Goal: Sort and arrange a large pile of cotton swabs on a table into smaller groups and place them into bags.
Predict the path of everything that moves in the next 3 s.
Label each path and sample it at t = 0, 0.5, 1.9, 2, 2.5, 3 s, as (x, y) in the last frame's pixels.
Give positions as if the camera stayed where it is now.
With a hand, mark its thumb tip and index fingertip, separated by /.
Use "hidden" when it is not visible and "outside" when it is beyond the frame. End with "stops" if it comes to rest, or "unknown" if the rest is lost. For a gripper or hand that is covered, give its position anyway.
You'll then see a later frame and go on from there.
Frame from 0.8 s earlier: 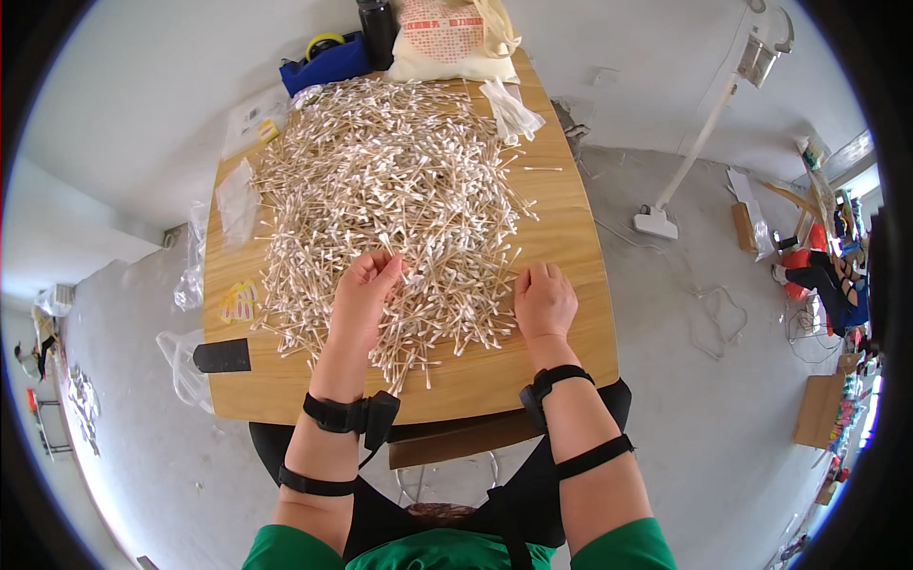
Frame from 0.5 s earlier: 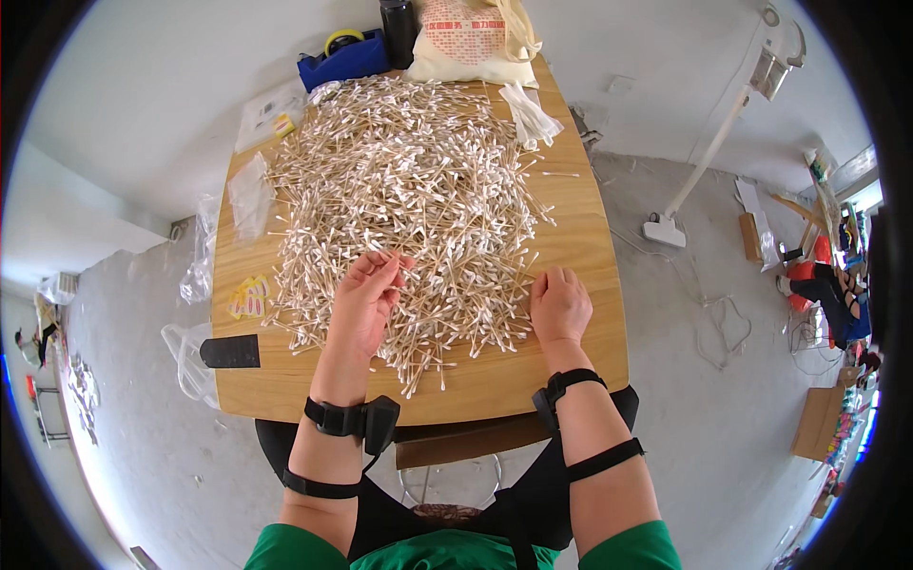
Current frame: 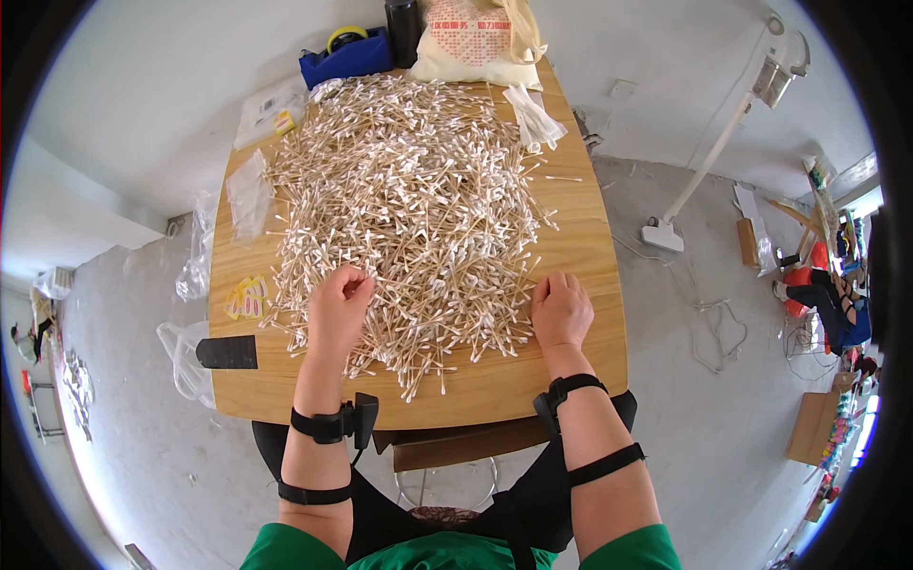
left hand: (371, 282)/(366, 288) (381, 267)/(373, 271) (378, 257)/(374, 256) (375, 256)/(374, 253) (438, 240)/(438, 226) (452, 232)/(455, 228)

